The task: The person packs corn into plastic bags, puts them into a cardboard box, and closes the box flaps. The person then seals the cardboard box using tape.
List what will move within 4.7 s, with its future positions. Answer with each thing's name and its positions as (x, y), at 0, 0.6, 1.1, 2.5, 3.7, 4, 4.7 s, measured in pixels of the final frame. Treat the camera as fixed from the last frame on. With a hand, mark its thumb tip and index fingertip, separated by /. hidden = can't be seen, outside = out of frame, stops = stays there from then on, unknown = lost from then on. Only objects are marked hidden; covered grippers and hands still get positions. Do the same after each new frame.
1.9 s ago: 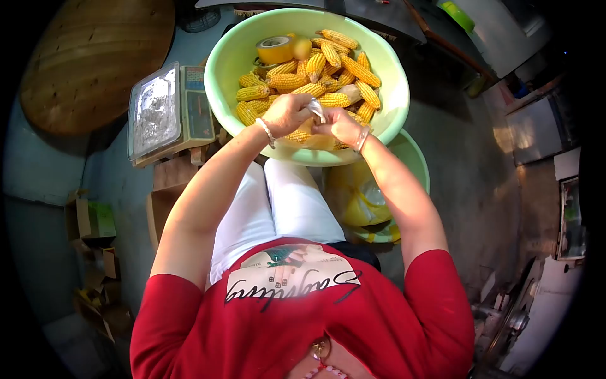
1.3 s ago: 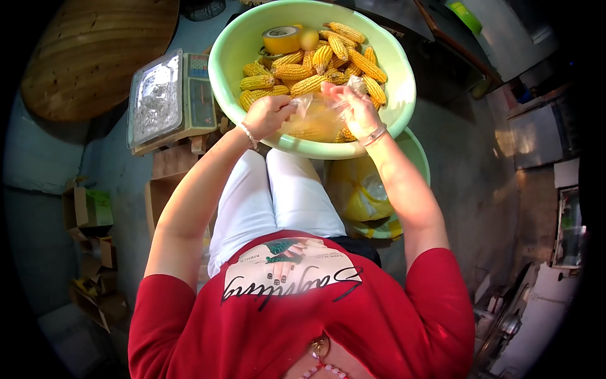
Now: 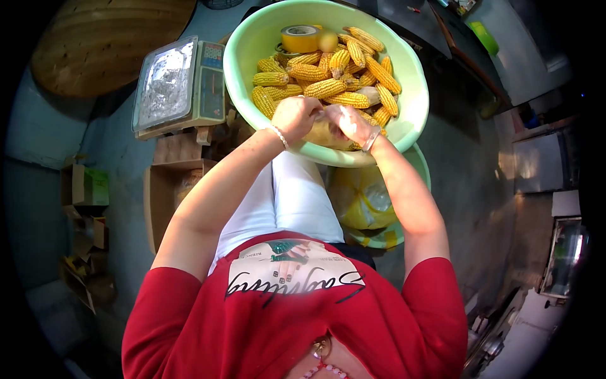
clear plastic bag of corn: (324, 131) (338, 137) (333, 136) (340, 131) (205, 129) (174, 191) (195, 216)
left hand: (318, 113)/(320, 110) (334, 126)/(334, 115) (331, 121)/(330, 118) (327, 131)/(327, 119) (155, 132)/(166, 132) (141, 190)/(145, 186) (175, 217)/(178, 215)
right hand: (325, 112)/(323, 120) (338, 127)/(334, 125) (333, 118)/(333, 118) (339, 112)/(339, 120) (310, 170)/(302, 144) stops

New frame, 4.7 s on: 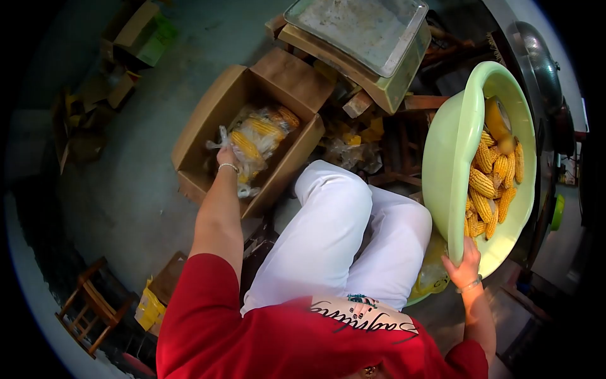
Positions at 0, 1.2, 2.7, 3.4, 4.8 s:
clear plastic bag of corn: (244, 150) (259, 138) (232, 152) stops
white Cestbon cardboard box: (250, 135) (250, 135) (242, 139) (237, 141) (238, 149)
left hand: (229, 142)/(233, 141) (275, 144)/(272, 141) (298, 140)/(296, 126) (272, 122)/(264, 119) (209, 215)/(206, 217)
right hand: (445, 258)/(456, 238) (447, 258)/(459, 236) (449, 262)/(460, 237) (295, 120)/(284, 106) (289, 140)/(279, 128)

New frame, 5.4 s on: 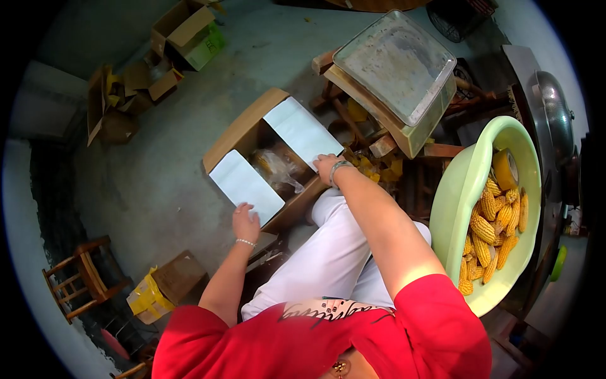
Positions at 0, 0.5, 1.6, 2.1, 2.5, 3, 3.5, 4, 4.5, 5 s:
left hand: (256, 216)/(249, 207) (272, 226)/(267, 227) (240, 214)/(252, 217) (239, 221)/(248, 217) (250, 200)/(250, 198) (242, 191)/(244, 191) (200, 154)/(203, 161) (205, 164)/(202, 161) (222, 172)/(225, 159) (230, 185)/(234, 169)
right hand: (326, 173)/(318, 166) (332, 171)/(323, 164) (362, 174)/(357, 173) (327, 187)/(309, 169) (314, 183)/(297, 169) (310, 187)/(297, 177) (314, 187)/(301, 179) (311, 181)/(297, 170) stops

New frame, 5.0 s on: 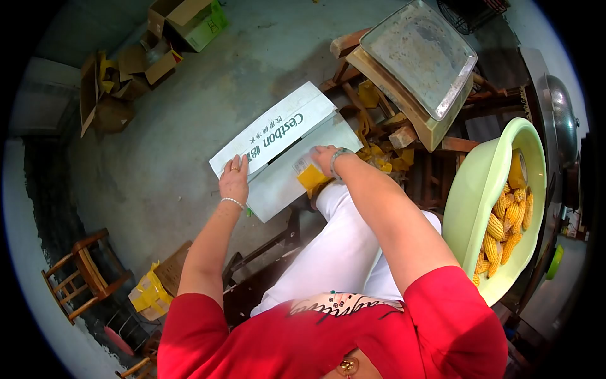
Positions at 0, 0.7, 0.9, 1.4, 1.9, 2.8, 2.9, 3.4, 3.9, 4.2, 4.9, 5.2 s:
white Cestbon cardboard box: (284, 150) (282, 147) (281, 144) (279, 143) (272, 144) (273, 146) (273, 146) (272, 148) (276, 149) (280, 150) stops
strip of yellow tape: (311, 177) (311, 177) (311, 177) (311, 177) (311, 177) (311, 177) (311, 177) (290, 181) (296, 183) stops
left hand: (239, 175)/(244, 157) (253, 183)/(249, 171) (253, 184)/(246, 170) (251, 184)/(243, 171) (235, 176)/(229, 164) (236, 175)/(236, 160) (236, 175)/(236, 161) (236, 175)/(236, 160) (237, 173)/(237, 162) (239, 173)/(242, 163) (261, 162)/(259, 158) (282, 186)/(275, 185)
right hand: (329, 168)/(314, 156) (327, 130)/(324, 114) (339, 124)/(336, 107) (340, 126)/(335, 110) (335, 138)/(335, 116) (336, 137)/(329, 124) (329, 146)/(326, 139) (307, 188)/(303, 175) (302, 163)/(302, 158) (348, 152)/(345, 142) (374, 164)/(371, 156) (353, 171)/(350, 162)

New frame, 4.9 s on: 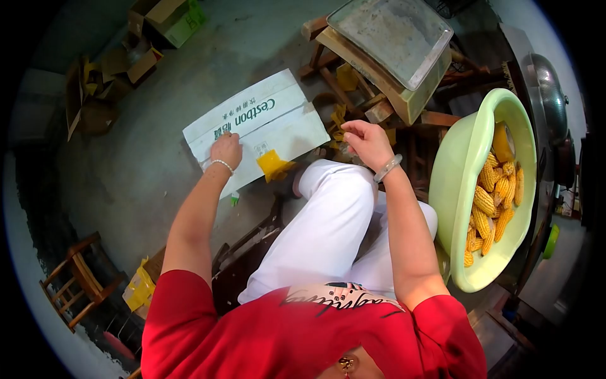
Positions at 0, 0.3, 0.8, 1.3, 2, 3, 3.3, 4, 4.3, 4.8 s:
strip of yellow tape: (274, 165) (274, 165) (277, 164) (274, 158) (271, 158) (363, 162) (353, 156) (360, 131) (362, 126) (368, 137)
left hand: (238, 146)/(236, 142) (260, 169)/(254, 169) (274, 175)/(270, 177) (254, 147)/(258, 148) (245, 158)/(244, 151) (243, 162)/(245, 146) (248, 156)/(247, 144) (361, 113)/(358, 114) (361, 120)/(363, 107) (367, 125)/(374, 107)
right hand: (346, 136)/(343, 129) (325, 144)/(322, 137) (313, 152)/(311, 144) (302, 154)/(300, 144) (288, 155)/(288, 151) (385, 162)/(386, 160) (374, 161)/(373, 156) (381, 167)/(381, 157) (392, 161)/(390, 144) (387, 147)/(385, 141)

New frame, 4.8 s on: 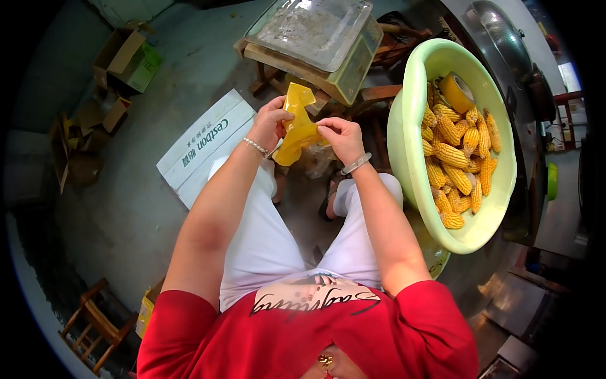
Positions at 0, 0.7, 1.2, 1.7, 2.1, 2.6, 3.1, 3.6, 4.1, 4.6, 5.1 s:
strip of yellow tape: (298, 125) (300, 116) (304, 115) (305, 124) (308, 117) (299, 116) (297, 122) (304, 121) (298, 112) (275, 100) (286, 104)
left hand: (291, 115)/(297, 97) (302, 109)/(296, 95) (308, 111)/(301, 96) (298, 112)/(290, 98) (283, 108)/(274, 98) (272, 106)/(258, 96) (285, 104)/(281, 91) (280, 103)/(275, 91) (259, 101)/(251, 93) (243, 96)/(237, 89) (249, 94)/(244, 86)
right hand: (319, 129)/(317, 125) (310, 135)/(314, 134) (311, 133)/(313, 133) (331, 131)/(330, 134) (344, 133)/(343, 135) (343, 139)/(343, 137) (322, 127)/(328, 114) (321, 129)/(322, 129) (333, 130)/(333, 131) (353, 142)/(354, 145) (352, 117)/(343, 118)

